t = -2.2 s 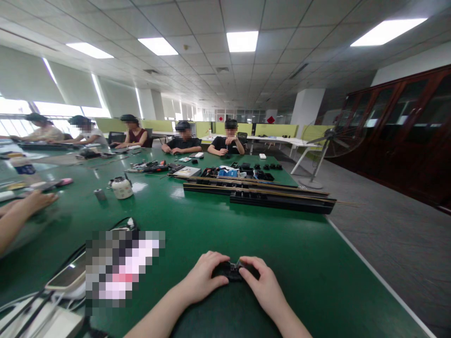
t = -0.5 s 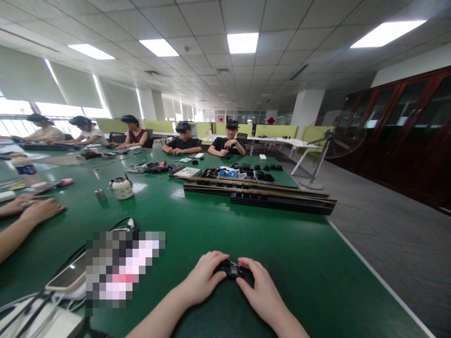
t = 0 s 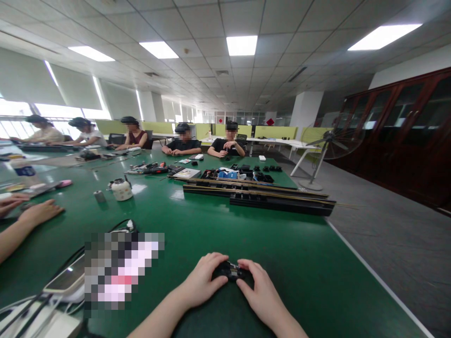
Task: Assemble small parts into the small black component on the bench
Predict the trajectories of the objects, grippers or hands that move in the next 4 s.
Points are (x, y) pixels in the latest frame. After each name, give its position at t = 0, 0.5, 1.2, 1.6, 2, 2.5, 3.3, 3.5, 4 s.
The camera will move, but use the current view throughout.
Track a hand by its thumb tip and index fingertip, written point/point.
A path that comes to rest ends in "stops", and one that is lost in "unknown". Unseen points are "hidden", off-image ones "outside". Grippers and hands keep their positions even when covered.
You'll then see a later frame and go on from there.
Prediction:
small gray metal insert: hidden hidden hidden hidden hidden (233, 275) (234, 276) (237, 271) (245, 259)
right hand: (242, 281)/(237, 263) (242, 280)/(236, 264) (243, 282)/(237, 264) (241, 281)/(237, 264) (242, 280)/(236, 265) (240, 284)/(234, 268) (237, 284)/(233, 279) (240, 276)/(237, 270) (245, 264)/(245, 256)

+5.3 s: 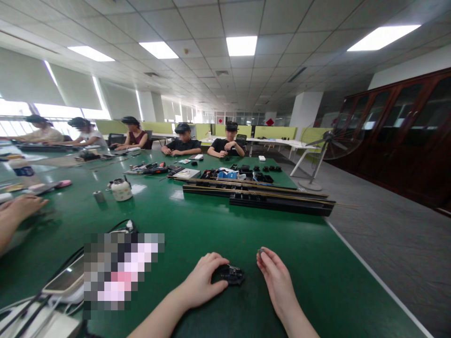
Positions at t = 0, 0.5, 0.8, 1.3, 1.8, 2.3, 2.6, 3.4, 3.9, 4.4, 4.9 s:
small gray metal insert: (259, 252) (257, 252) (253, 253) (240, 266) (233, 276) (234, 275) (234, 275) (234, 275) (235, 279) (237, 272) (247, 260)
right hand: (263, 252)/(262, 249) (260, 253)/(260, 249) (256, 256)/(255, 250) (243, 268)/(241, 261) (236, 282)/(232, 275) (240, 286)/(234, 267) (240, 285)/(235, 264) (242, 285)/(236, 265) (237, 290)/(233, 280) (240, 280)/(237, 273) (247, 264)/(247, 256)

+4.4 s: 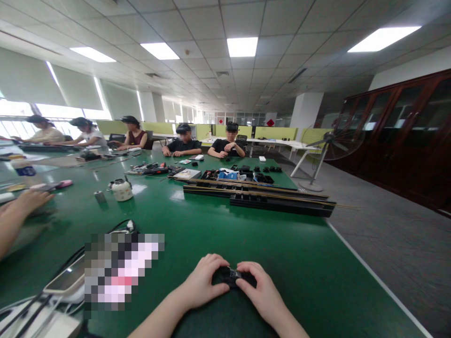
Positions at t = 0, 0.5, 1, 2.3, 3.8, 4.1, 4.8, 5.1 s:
small gray metal insert: (237, 273) (246, 261) (254, 257) (253, 254) (233, 279) stops
right hand: (239, 281)/(236, 274) (246, 265)/(246, 257) (258, 255)/(256, 251) (256, 257)/(254, 250) (236, 289)/(231, 276) (239, 290)/(234, 269) stops

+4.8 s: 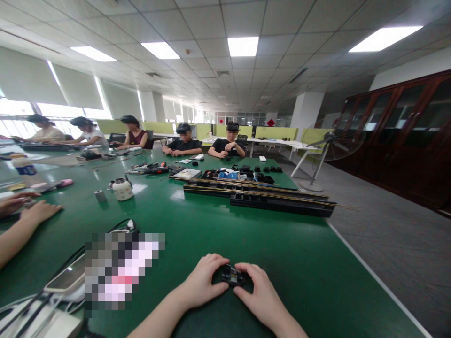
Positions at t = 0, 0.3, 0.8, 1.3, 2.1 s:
right hand: (240, 290)/(235, 270) (240, 289)/(234, 271) (240, 289)/(234, 270) (239, 288)/(233, 277) (238, 286)/(233, 280)

